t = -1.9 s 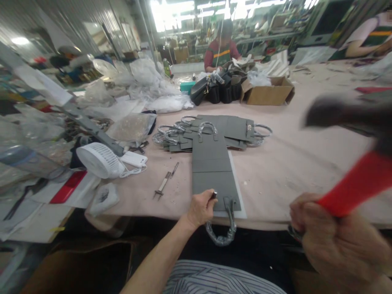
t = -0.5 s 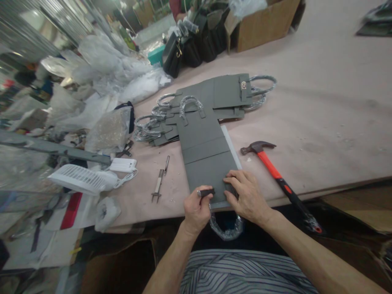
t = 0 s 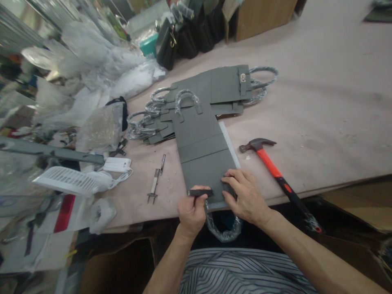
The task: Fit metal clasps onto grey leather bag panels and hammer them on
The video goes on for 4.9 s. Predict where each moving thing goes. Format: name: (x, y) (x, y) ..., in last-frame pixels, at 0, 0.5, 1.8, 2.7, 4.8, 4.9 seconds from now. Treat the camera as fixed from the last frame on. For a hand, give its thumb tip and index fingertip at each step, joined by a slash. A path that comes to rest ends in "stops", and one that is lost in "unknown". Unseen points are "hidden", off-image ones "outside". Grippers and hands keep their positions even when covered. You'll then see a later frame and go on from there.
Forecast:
red and black claw hammer: (280, 179) (280, 179) (279, 176) (268, 201) (289, 183) (289, 183)
flat dark metal punch: (200, 193) (204, 190) (208, 187) (212, 186) hidden (173, 171)
left hand: (202, 192)/(204, 189) (207, 191)/(210, 188) (211, 190)/(215, 188) (214, 189)/(217, 188) unknown
right hand: (225, 190)/(222, 182) (225, 190)/(221, 181) (275, 179)/(277, 170) (284, 234)/(301, 239) (226, 200)/(221, 185) (224, 203)/(220, 185)

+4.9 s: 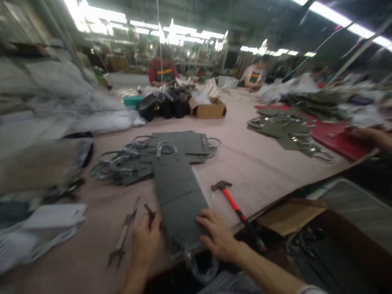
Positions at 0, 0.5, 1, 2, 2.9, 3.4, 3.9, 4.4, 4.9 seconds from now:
flat dark metal punch: (150, 213) (148, 220) (149, 225) stops
thin round silver punch: (136, 207) (136, 207) (136, 207) (129, 205) (185, 222) (186, 223) (186, 224) (189, 222) (193, 226)
left hand: (157, 217)/(159, 216) (148, 231)/(146, 226) (138, 225)/(136, 223) (135, 202)/(131, 205) (185, 221)/(186, 222) (185, 223)/(188, 224) (185, 223)/(187, 223) (188, 225)/(191, 225) (191, 227)/(195, 226)
right hand: (199, 239)/(194, 221) (201, 236)/(201, 215) (204, 234)/(202, 219) (202, 235)/(200, 218) (203, 235)/(199, 218) (203, 235)/(199, 219) (203, 235)/(199, 218) (203, 236)/(199, 219) (233, 210)/(234, 207)

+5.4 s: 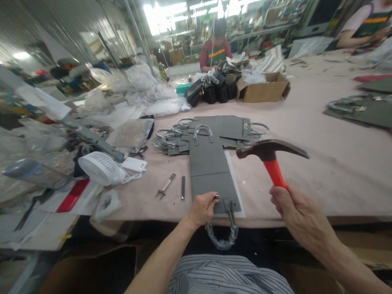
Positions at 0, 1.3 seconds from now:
red and black claw hammer: (281, 188) (268, 197)

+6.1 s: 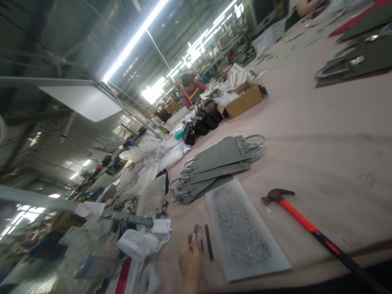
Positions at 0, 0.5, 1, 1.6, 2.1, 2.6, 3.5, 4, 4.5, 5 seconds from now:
grey leather bag panel with handles: (217, 156) (219, 156) (219, 156) (216, 194) (226, 206) (229, 208) stops
two-pronged metal punch: (195, 233) (195, 233) (195, 233) (195, 233) (195, 233) (195, 233) (199, 230) (194, 235) (210, 268) (214, 252)
left hand: (194, 238)/(195, 234) (213, 168)/(214, 165) (228, 163)/(231, 159) (208, 218)/(216, 213) (211, 235)/(216, 224) (219, 233)/(216, 221) (194, 243)/(191, 241) (194, 245)/(194, 243) (204, 262)/(204, 256) (214, 254)/(215, 249)

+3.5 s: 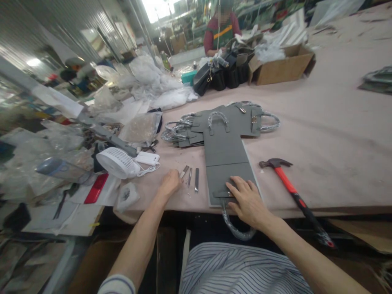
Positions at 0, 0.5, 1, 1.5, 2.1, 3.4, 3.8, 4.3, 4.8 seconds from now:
two-pronged metal punch: (183, 173) (180, 175) (190, 199) (199, 190) (202, 194) (204, 195) stops
left hand: (181, 179)/(179, 178) (185, 180)/(184, 178) (194, 193)/(195, 189) (208, 189)/(208, 187) (212, 192)/(212, 189) (213, 193)/(215, 191) stops

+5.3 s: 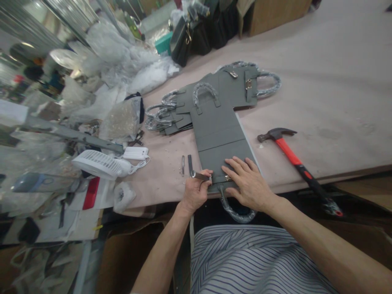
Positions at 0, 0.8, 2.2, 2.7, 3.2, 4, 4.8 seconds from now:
red and black claw hammer: (298, 164) (298, 164) (271, 195) (291, 185) (307, 156) (300, 163) (300, 163)
two-pronged metal punch: (201, 176) (202, 179) (212, 177) (212, 175) (212, 177) (210, 179) (198, 182)
right hand: (229, 186)/(222, 168) (239, 181)/(234, 165) (278, 208)/(292, 207) (281, 213)/(296, 215) (303, 163)/(312, 178) (255, 179)/(255, 166) (255, 179)/(257, 170)

